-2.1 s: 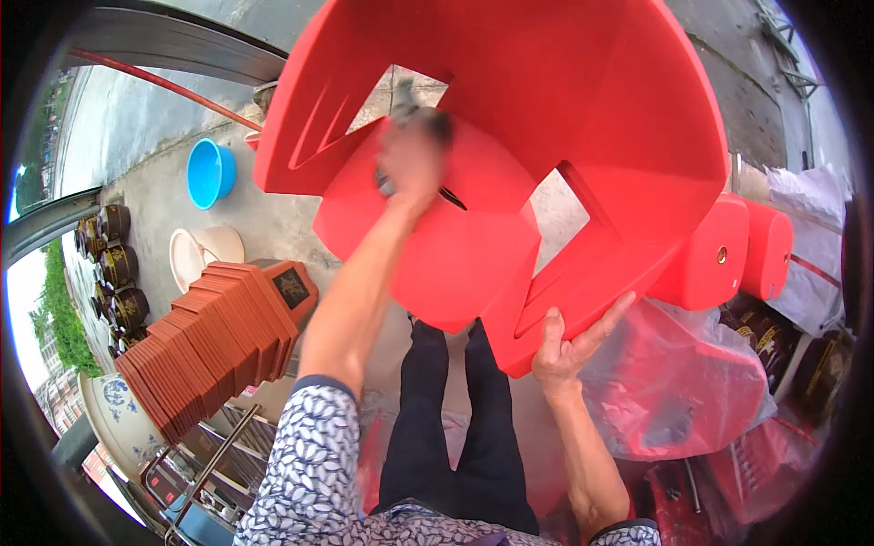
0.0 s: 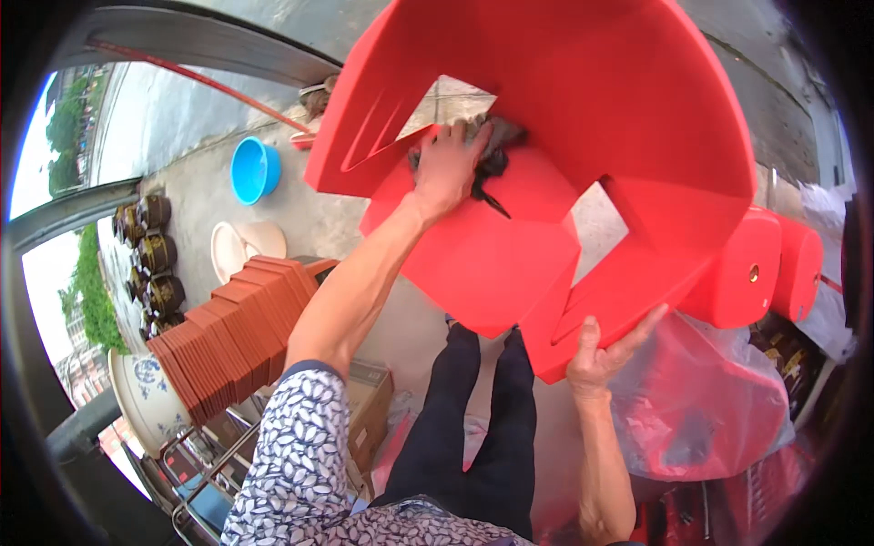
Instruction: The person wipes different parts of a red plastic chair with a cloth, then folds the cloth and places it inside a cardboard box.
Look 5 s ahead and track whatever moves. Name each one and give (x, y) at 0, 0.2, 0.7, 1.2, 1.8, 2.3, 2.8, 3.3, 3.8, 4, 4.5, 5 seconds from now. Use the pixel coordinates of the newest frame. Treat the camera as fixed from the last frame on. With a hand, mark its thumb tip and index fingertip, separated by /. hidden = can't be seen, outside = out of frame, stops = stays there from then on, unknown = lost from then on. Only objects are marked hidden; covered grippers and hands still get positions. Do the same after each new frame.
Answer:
red plastic armchair: (535, 167) (523, 165) (529, 174) (518, 176) (521, 170) (527, 175) (514, 170) (522, 175) (530, 181) (525, 191) (525, 189) (523, 176)
gray striped cloth: (478, 147) (440, 185) (381, 180) (400, 208) (553, 341) (566, 341) (531, 309) (533, 339) (538, 331) (536, 326) (535, 314) (575, 406)
left hand: (474, 188)/(488, 149) (430, 219)/(436, 182) (387, 203)/(391, 180) (390, 236)/(394, 206) (541, 373)/(550, 339) (555, 353)/(553, 338) (541, 338)/(535, 324) (542, 342)/(540, 317) (551, 358)/(536, 314) (549, 350)/(532, 318) (543, 337)/(526, 311) (567, 442)/(579, 418)
right hand: (586, 322)/(653, 301) (590, 322)/(654, 301) (588, 316)/(649, 294) (599, 310)/(661, 291) (623, 314)/(675, 293) stops

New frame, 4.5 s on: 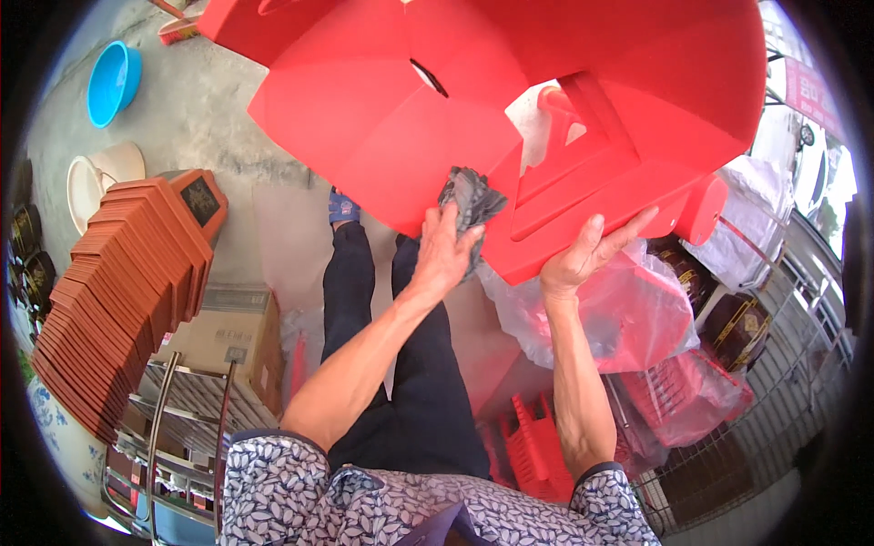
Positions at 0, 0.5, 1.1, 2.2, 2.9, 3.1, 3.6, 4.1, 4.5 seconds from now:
red plastic armchair: (494, 66) (490, 52) (482, 47) (507, 50) (474, 43) (500, 44) (752, 151) outside outside
gray striped cloth: (470, 207) (551, 309) (484, 167) (448, 149) (159, 120) (218, 51) hidden hidden hidden
left hand: (481, 233)/(457, 204) (550, 349)/(553, 321) (479, 198)/(499, 172) (439, 174)/(455, 147) (188, 88)/(189, 75) (245, 24)/(236, 8) unknown
right hand: (601, 218)/(651, 207) (601, 215)/(647, 204) (600, 213)/(648, 203) (570, 208)/(621, 197) (504, 234)/(541, 229) (504, 223)/(524, 224) (620, 339)/(622, 318) (626, 541)/(642, 522) outside

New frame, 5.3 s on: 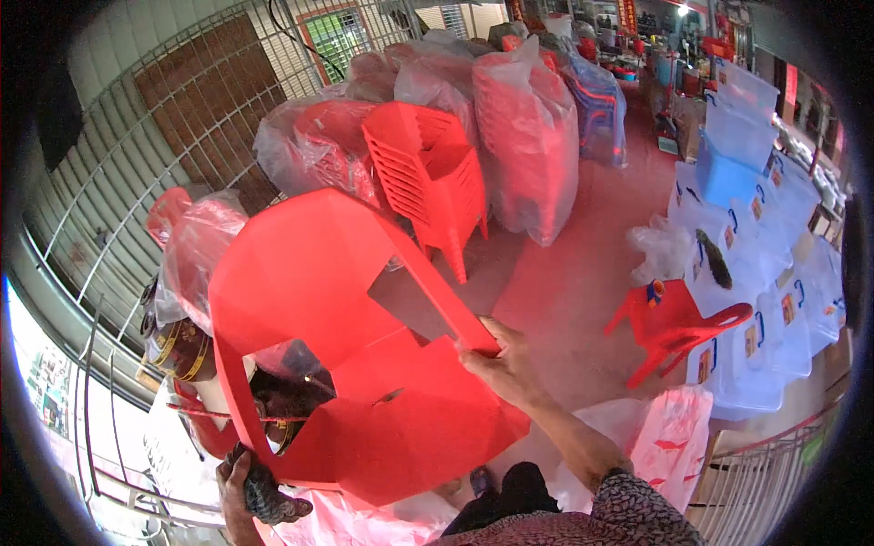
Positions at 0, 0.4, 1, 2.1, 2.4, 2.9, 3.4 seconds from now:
red plastic armchair: (358, 352) (425, 222) (460, 79) (404, 109) (398, 107) (406, 104) (414, 93)
gray striped cloth: (265, 491) (310, 348) (343, 144) (352, 108) (360, 107) (372, 119) (382, 104)
left hand: (242, 457)/(246, 462) (296, 310)/(296, 309) (319, 103)/(314, 101) (338, 80)/(334, 88) (347, 86)/(347, 94) (356, 100)/(354, 106) (366, 86)/(364, 90)
right hand: (462, 350)/(460, 327) (533, 185)/(529, 166) (541, 11)/(538, 7) (433, 53)/(430, 54) (427, 62)/(424, 62) (433, 63)/(430, 63) (438, 57)/(434, 57)

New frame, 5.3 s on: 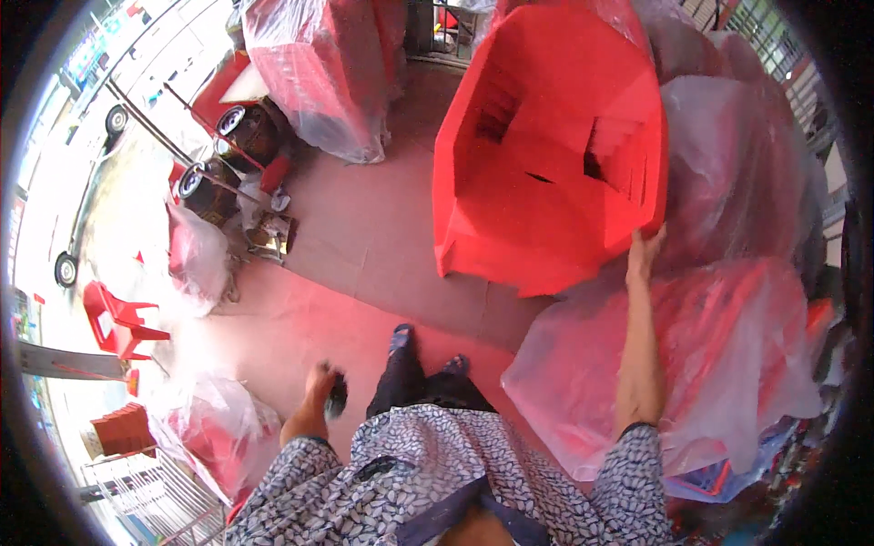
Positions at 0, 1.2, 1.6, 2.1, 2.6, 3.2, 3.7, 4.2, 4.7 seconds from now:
red plastic armchair: (553, 143) (570, 167) (570, 167) (570, 167) (570, 167) (562, 176) (564, 153) (576, 184) (567, 199)
gray striped cloth: (336, 394) (456, 296) (512, 240) (500, 252) (461, 315) (475, 270) (589, 280) (523, 298) (468, 266)
left hand: (334, 363)/(331, 360) (402, 297)/(410, 284) (342, 352)/(345, 355) (356, 309)/(357, 316) (444, 93)/(453, 81) (475, 82)/(481, 71) (464, 74)/(471, 58) (497, 101)/(509, 87) (487, 106)/(505, 99)
right hand: (638, 224)/(663, 220) (475, 266)/(472, 262) (497, 235)/(516, 222) (470, 257)/(473, 242) (487, 300)/(495, 307) (473, 268)/(476, 265) (575, 268)/(598, 278) (520, 290)/(526, 296) (458, 252)/(466, 256)

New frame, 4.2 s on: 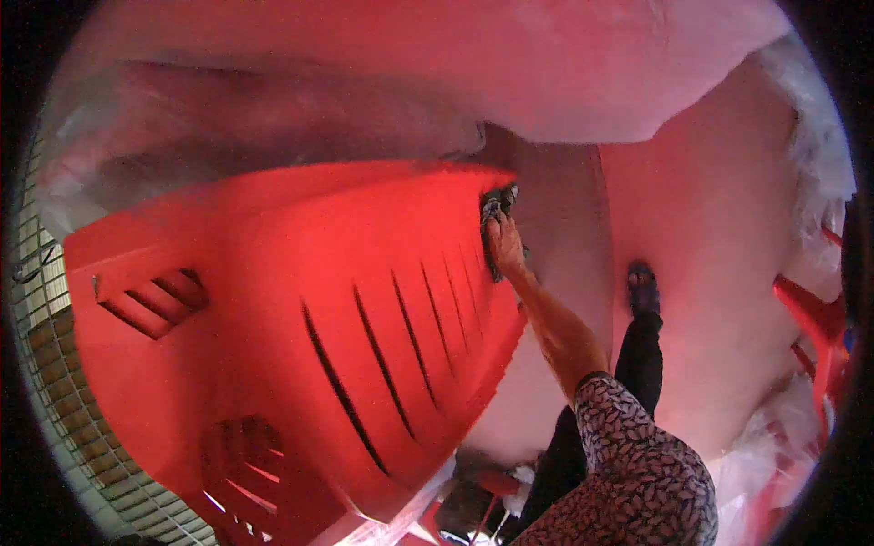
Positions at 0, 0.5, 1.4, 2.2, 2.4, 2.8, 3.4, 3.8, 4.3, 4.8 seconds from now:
red plastic armchair: (232, 348) (239, 375) (235, 361) (283, 354) (269, 362) (247, 352) (237, 359) (240, 350) (241, 344) (241, 344)
gray striped cloth: (497, 221) (484, 374) (420, 411) (444, 168) (369, 180) (99, 255) (122, 255) (109, 380) (214, 466) (298, 496)
left hand: (222, 521)/(213, 491) (229, 541)/(219, 504) (260, 507)/(232, 497) (289, 503)/(271, 496) (295, 506)/(277, 499) (272, 511)/(269, 502) (268, 511)/(256, 502) (258, 509)/(252, 494) (339, 518)/(338, 497) (684, 508)/(686, 494)
right hand: (488, 236)/(493, 216) (468, 403)/(470, 386) (407, 439)/(401, 405) (372, 171)/(393, 162) (312, 194)/(332, 176) (95, 258)/(89, 220) (112, 260)/(104, 235) (130, 411)/(130, 397) (266, 499)/(262, 483) (375, 527)/(368, 507)

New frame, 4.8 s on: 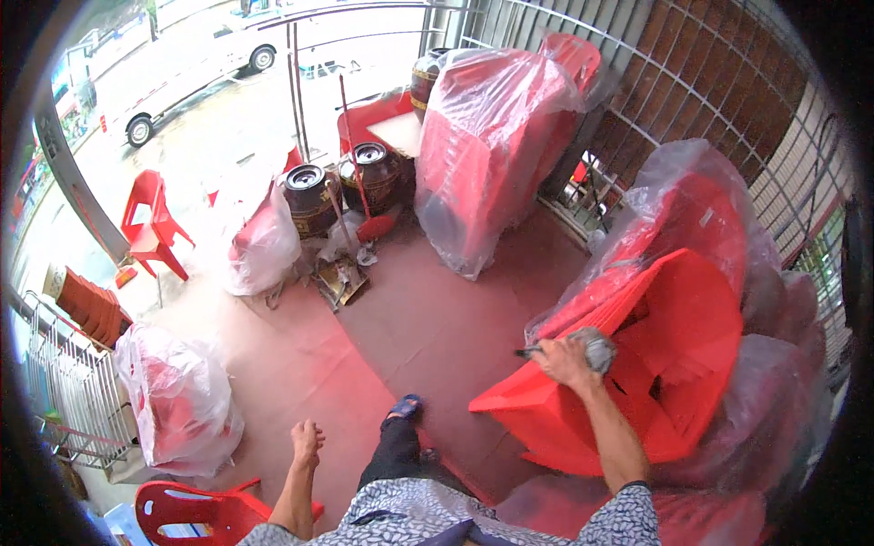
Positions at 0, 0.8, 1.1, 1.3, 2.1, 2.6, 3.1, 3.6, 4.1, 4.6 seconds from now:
gray striped cloth: (587, 351) (323, 363) (281, 362) (274, 359) (275, 351) (300, 337) (299, 302) (230, 273) (212, 282) (248, 427)
left hand: (318, 415)/(325, 421) (309, 385)/(313, 373) (270, 370)/(272, 361) (257, 367)/(257, 356) (250, 324)/(258, 317) (271, 330)/(276, 324) (287, 308)/(289, 279) (231, 287)/(238, 273) (216, 285)/(223, 281) (241, 427)/(234, 431)
right hand: (537, 355)/(544, 352) (331, 339)/(331, 343) (303, 340)/(303, 348) (303, 339)/(302, 347) (295, 340)/(287, 337) (312, 298)/(294, 310) (307, 271)/(296, 281) (225, 256)/(227, 263) (213, 262)/(216, 258) (362, 311)/(363, 314)

